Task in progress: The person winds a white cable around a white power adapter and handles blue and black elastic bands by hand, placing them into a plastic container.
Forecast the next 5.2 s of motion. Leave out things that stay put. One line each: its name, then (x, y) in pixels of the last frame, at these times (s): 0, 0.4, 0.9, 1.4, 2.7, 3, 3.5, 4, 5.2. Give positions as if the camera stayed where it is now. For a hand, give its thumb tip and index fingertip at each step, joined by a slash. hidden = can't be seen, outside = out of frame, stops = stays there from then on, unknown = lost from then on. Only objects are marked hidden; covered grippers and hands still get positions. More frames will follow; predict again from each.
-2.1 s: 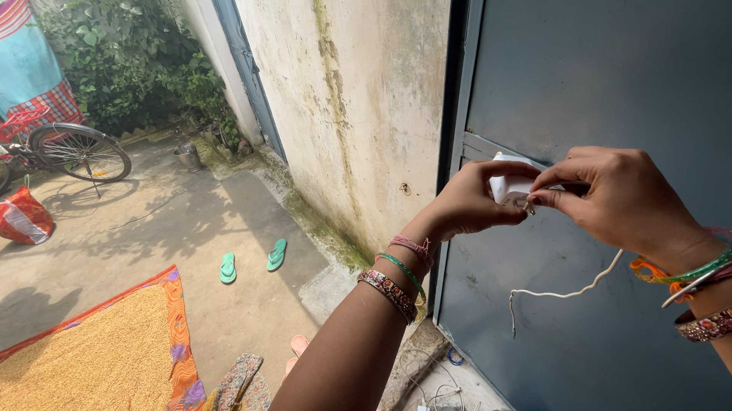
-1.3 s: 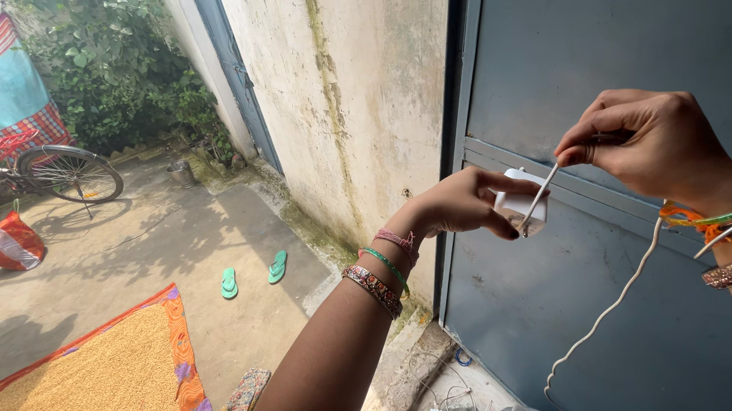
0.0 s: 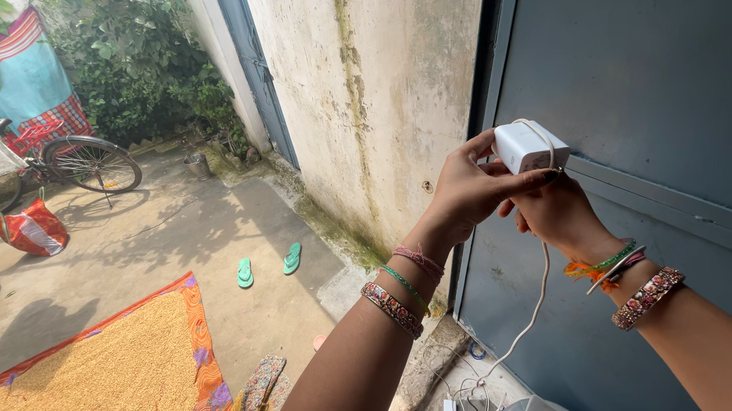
white power adapter with white cable: (531, 148) (510, 149) (514, 175) (534, 208) (536, 166) (486, 150) (498, 173) (543, 211) (498, 165)
left hand: (543, 175)/(525, 137) (534, 177)/(496, 128) (526, 209)/(492, 148) (525, 247)/(528, 166) (528, 194)/(535, 157) (498, 165)/(489, 144) (511, 211)/(486, 164) (533, 252)/(536, 169) (513, 190)/(488, 162)
right hand: (509, 186)/(501, 190) (516, 201)/(517, 215) (537, 216)/(545, 209) (547, 178)/(546, 170) (531, 178)/(530, 191) (510, 202)/(506, 221) (535, 213)/(546, 209) (555, 195)/(565, 188) (515, 200)/(512, 212)

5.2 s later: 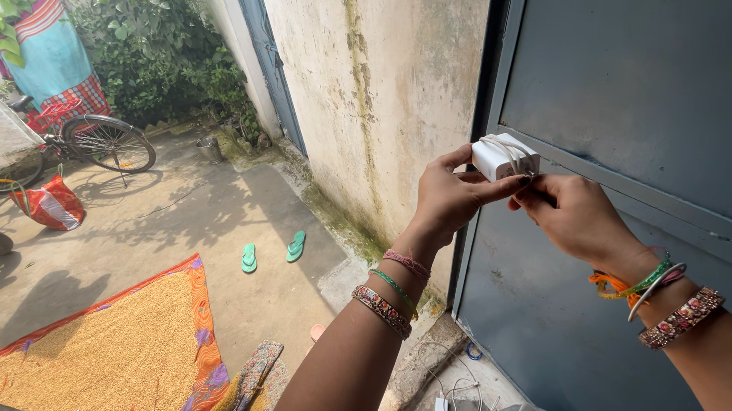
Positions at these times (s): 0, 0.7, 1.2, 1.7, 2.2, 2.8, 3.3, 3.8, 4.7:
white power adapter with white cable: (504, 159) (522, 176) (546, 209) (543, 206) (546, 257) (528, 307) (547, 365) outside outside
left hand: (518, 185)/(495, 156) (523, 226)/(515, 137) (526, 251)/(543, 164) (533, 246)/(528, 173) (537, 293)/(531, 207) (512, 295)/(521, 293) (532, 351)/(535, 354) outside outside
right hand: (520, 196)/(516, 208) (550, 208)/(562, 201) (561, 179)/(555, 174) (567, 167)/(562, 160) (574, 225)/(538, 240) (549, 284)/(532, 299) (568, 360)/(559, 365) outside outside

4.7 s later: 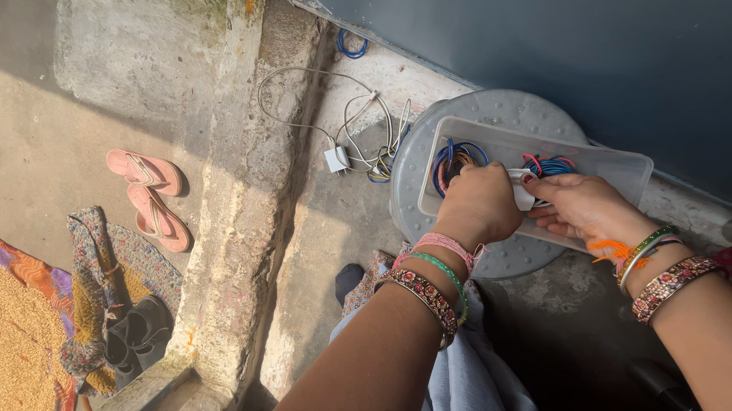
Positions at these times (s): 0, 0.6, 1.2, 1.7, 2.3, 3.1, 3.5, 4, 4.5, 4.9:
white power adapter with beige cable: (336, 159) (336, 159) (336, 159) (336, 159) (336, 159) (336, 159) (336, 159) (339, 170) (345, 171) (334, 161)
left hand: (505, 212)/(490, 182) (493, 223)/(492, 182) (452, 192)/(445, 165) unknown
right hand: (527, 183)/(529, 195) (517, 190)/(538, 190) (549, 190)/(598, 106) unknown

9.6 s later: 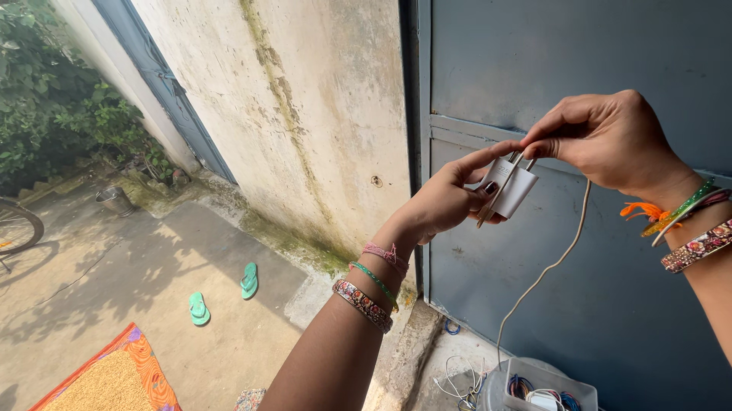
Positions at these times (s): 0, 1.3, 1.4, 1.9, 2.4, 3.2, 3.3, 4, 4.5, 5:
white power adapter with beige cable: (507, 187) (462, 159) (474, 165) (498, 181) (487, 164) (446, 175) (457, 177) (496, 171) (446, 158) (444, 174)
left hand: (493, 201)/(518, 145) (466, 169)/(467, 123) (473, 179)/(481, 131) (484, 196)/(504, 142) (481, 173)/(475, 128) (450, 185)/(448, 140) (459, 188)/(460, 142) (483, 177)/(486, 130) (441, 158)/(426, 128) (443, 180)/(447, 141)
right hand: (531, 147)/(529, 143) (487, 182)/(498, 176) (498, 168)/(503, 162) (517, 136)/(515, 133) (496, 167)/(483, 176) (487, 177)/(494, 172) (490, 157)/(499, 151) (505, 128)/(500, 127) (461, 197)/(457, 211) (464, 190)/(477, 181)

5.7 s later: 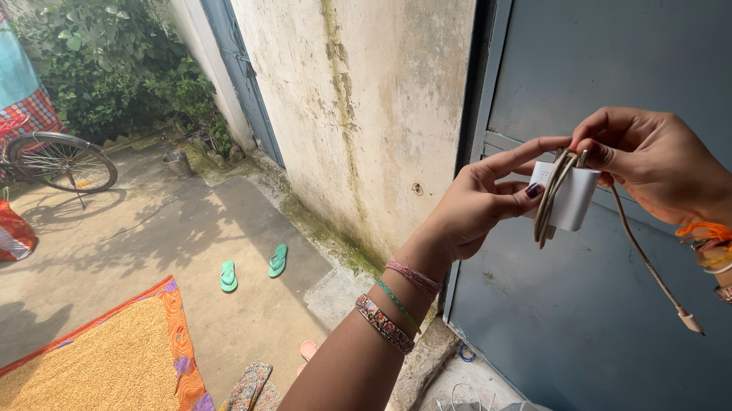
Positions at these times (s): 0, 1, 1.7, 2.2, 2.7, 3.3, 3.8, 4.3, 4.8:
white power adapter with beige cable: (563, 194) (503, 189) (545, 199) (545, 175) (515, 178) (514, 185) (558, 220) (689, 280) (679, 390)
left hand: (546, 195)/(557, 139) (511, 197)/(521, 158) (525, 210)/(545, 155) (517, 185)/(521, 143) (501, 178)/(493, 148) (507, 171)/(494, 156) (546, 218)/(551, 195) (670, 278)/(670, 254) (668, 385)/(650, 376)
right hand: (586, 147)/(573, 153) (530, 224)/(536, 210) (569, 152)/(564, 151) (570, 143)/(547, 141) (562, 145)/(509, 161) (541, 175)/(517, 177) (586, 208)/(567, 199) (727, 266)/(698, 249) (705, 382)/(674, 373)

